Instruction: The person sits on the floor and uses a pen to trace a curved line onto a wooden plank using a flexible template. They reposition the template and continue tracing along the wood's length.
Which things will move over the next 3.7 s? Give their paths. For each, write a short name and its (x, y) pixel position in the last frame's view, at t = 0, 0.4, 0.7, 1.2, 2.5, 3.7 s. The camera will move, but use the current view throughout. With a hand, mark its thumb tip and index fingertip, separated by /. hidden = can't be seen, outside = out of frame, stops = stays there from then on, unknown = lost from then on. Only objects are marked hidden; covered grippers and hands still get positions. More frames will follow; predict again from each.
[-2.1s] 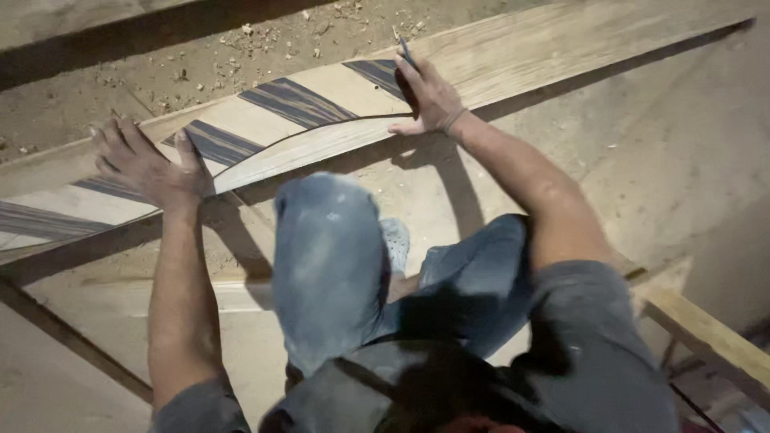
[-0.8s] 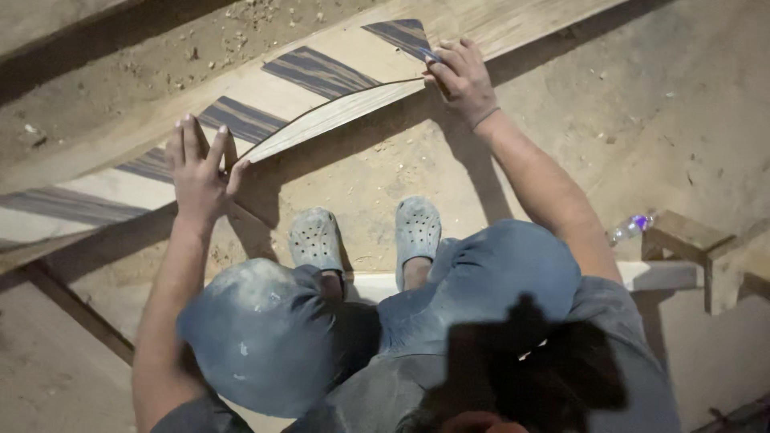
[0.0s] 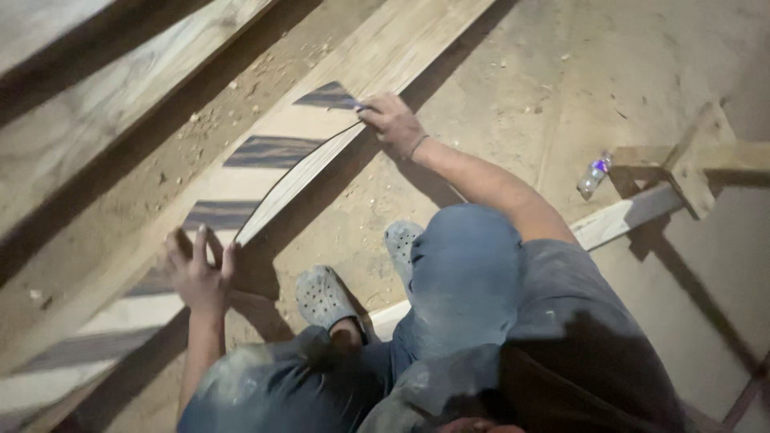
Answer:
wavy striped wooden template: (154, 283) (182, 278) (174, 279) (180, 266) (170, 277) (170, 257)
blue pen: (360, 108) (365, 106) (374, 97) (376, 90) (383, 107) (364, 93)
left hand: (233, 245)/(204, 228) (205, 299)/(162, 284) (167, 333)/(142, 318) (177, 314)/(130, 305) (169, 332)/(122, 319) (172, 294)/(98, 279)
right hand: (371, 125)/(361, 114) (376, 121)/(368, 114) (384, 115)/(372, 107) (378, 108)/(372, 100) (382, 123)/(380, 119) (366, 109)/(368, 110)

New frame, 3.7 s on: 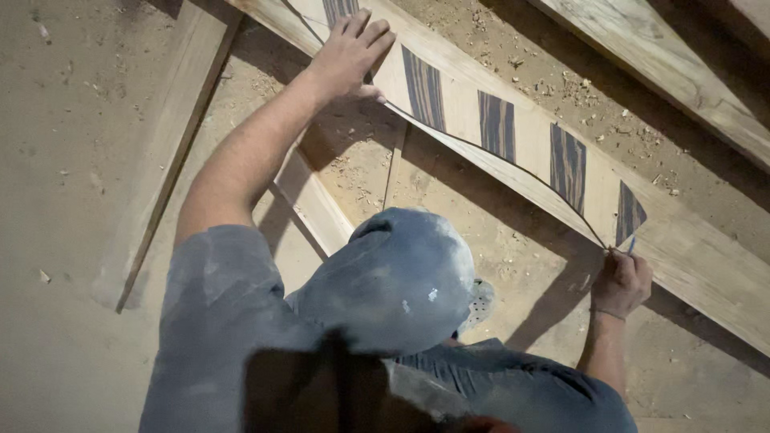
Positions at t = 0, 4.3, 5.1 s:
blue pen: (630, 245) (655, 246) (653, 246)
right hand: (611, 248)/(611, 251) (613, 250)/(626, 238) (613, 250)/(629, 243)

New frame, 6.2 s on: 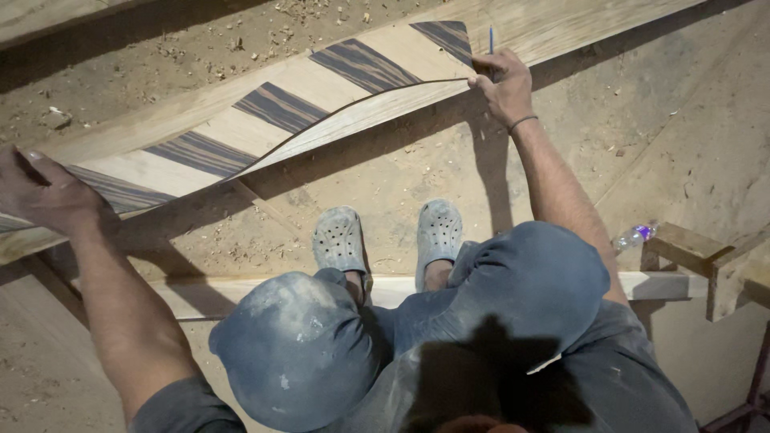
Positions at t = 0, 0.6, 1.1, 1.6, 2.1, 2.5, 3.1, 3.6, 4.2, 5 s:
wavy striped wooden template: (202, 154) (205, 153) (201, 153) (202, 152) (224, 136) (210, 145) (201, 154) (202, 151) (207, 135) (206, 135)
right hand: (470, 79)/(475, 57) (471, 79)/(473, 56) (472, 76)/(474, 54) (472, 74)/(475, 55) (475, 71)/(475, 52) (475, 69)/(474, 48) (475, 78)/(478, 58) (475, 74)/(477, 56) (465, 65)/(466, 47) (463, 63)/(465, 44)

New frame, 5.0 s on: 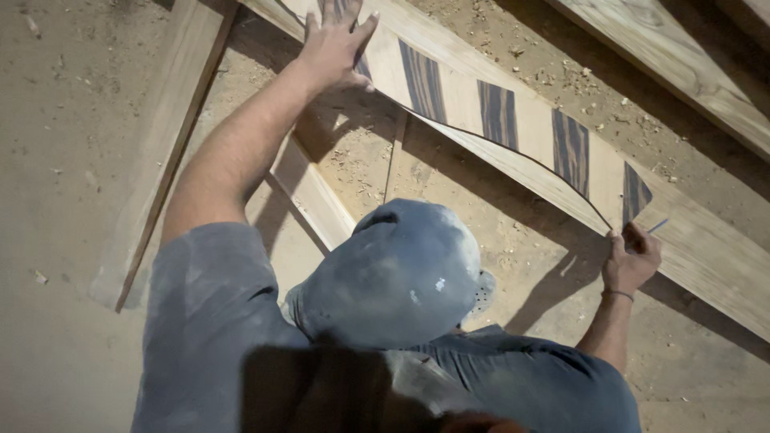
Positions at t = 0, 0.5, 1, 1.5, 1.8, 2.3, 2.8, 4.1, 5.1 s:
wavy striped wooden template: (422, 82) (417, 82) (414, 88) (417, 85) (416, 79) (429, 81) (428, 80) (437, 76) (375, 41)
blue pen: (656, 227) (655, 228) (653, 234) (649, 232) (650, 230) (715, 231) (548, 76) outside outside
left hand: (370, 90)/(377, 12) (371, 91)/(375, 11) (368, 95)/(370, 15) (406, 96)/(366, 17) (421, 96)/(370, 23) (430, 94)/(372, 19) (434, 96)/(371, 21) (421, 69)/(378, 15) outside
right hand: (614, 227)/(630, 218) (613, 232)/(629, 223) (611, 237)/(629, 229) (607, 237)/(625, 228) (609, 232)/(627, 224) (653, 232)/(703, 210) (526, 69)/(520, 68) outside outside

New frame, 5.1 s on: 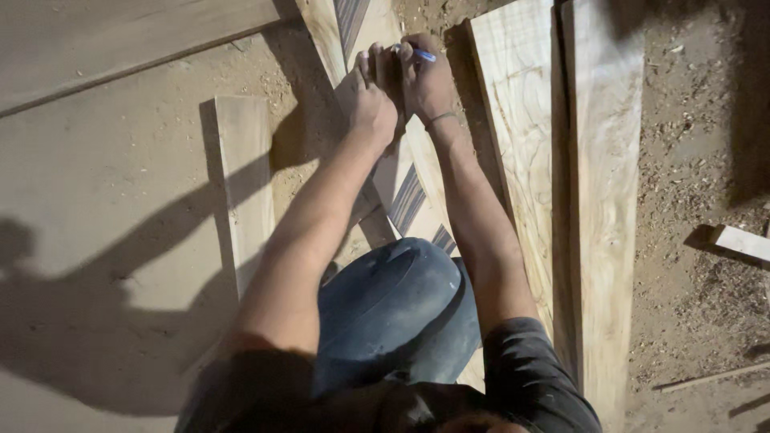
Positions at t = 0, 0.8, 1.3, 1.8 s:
blue pen: (420, 54) (421, 15) stops
left hand: (387, 98)/(397, 44) (382, 104)/(386, 63) (380, 107)/(378, 66) (380, 98)/(388, 50)
right hand: (391, 16)/(393, 15) outside unknown

